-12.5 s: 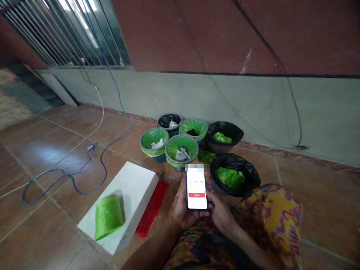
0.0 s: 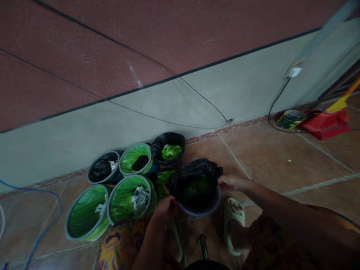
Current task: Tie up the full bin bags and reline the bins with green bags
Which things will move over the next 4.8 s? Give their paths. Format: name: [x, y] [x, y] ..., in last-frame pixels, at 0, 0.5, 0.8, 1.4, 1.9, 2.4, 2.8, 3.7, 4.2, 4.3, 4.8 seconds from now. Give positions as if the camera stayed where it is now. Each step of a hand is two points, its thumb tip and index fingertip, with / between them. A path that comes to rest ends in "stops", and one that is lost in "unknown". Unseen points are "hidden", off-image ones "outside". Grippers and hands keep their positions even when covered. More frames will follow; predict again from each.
black bin bag with red drawstring: [195, 184] [196, 184] [196, 184] [198, 193] [195, 191] [194, 191] [196, 189] [193, 190] stops
right hand: [216, 185]/[219, 186] [214, 172]/[216, 173] [213, 161]/[212, 164] [199, 163]/[200, 167] [188, 166]/[187, 168] [183, 165]/[187, 173] [197, 155]/[196, 156] [187, 175]/[196, 182] [192, 159]/[192, 161] [194, 157]/[191, 152] [193, 177]/[195, 184]

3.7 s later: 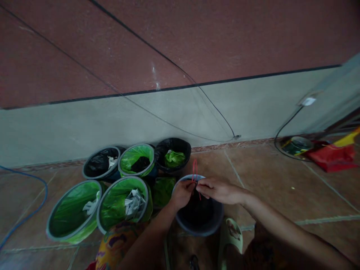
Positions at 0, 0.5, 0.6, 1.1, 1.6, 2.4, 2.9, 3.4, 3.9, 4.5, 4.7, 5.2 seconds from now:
left hand: [194, 185]/[198, 191] [206, 195]/[209, 201] [205, 192]/[207, 199] [198, 187]/[199, 194] [198, 196]/[200, 193] [194, 195]/[199, 195] [195, 193]/[197, 196] [191, 190]/[194, 193] [196, 189]/[192, 191] [197, 190]/[194, 191] [195, 185]/[195, 190] [167, 186]/[170, 186]
right hand: [195, 189]/[204, 198] [201, 172]/[200, 173] [204, 170]/[201, 164] [199, 191]/[199, 198] [198, 195]/[197, 199] [202, 188]/[195, 188] [198, 194]/[193, 193] [195, 191]/[194, 192] [194, 194]/[194, 195] [198, 184]/[197, 186] [199, 183]/[197, 183] [210, 191]/[209, 193]

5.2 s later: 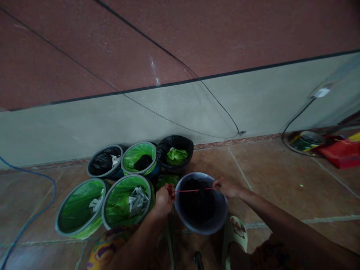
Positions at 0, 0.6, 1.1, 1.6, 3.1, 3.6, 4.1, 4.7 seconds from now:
left hand: [169, 184]/[173, 184] [194, 182]/[194, 173] [194, 177]/[196, 182] [204, 189]/[207, 197] [193, 185]/[199, 182] [194, 186]/[198, 189] [192, 201]/[191, 184] [199, 193]/[202, 199]
right hand: [213, 188]/[212, 191] [197, 181]/[201, 188] [208, 183]/[208, 185] [197, 180]/[196, 171] [197, 187]/[192, 190] [203, 184]/[201, 189] [213, 189]/[205, 179] [201, 207]/[198, 196]

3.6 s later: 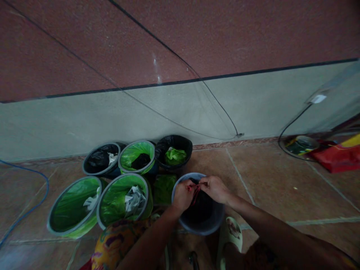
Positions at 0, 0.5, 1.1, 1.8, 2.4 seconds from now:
black bin bag with red drawstring: [200, 204] [199, 202] [197, 203] [201, 201] [217, 171]
left hand: [192, 187]/[196, 190] [189, 201]/[189, 185] [197, 194]/[200, 200] [204, 203]/[201, 184] [208, 156]/[213, 152]
right hand: [202, 185]/[200, 190] [211, 190]/[204, 180] [199, 208]/[196, 197] [204, 188]/[201, 188] [216, 171]/[216, 151]

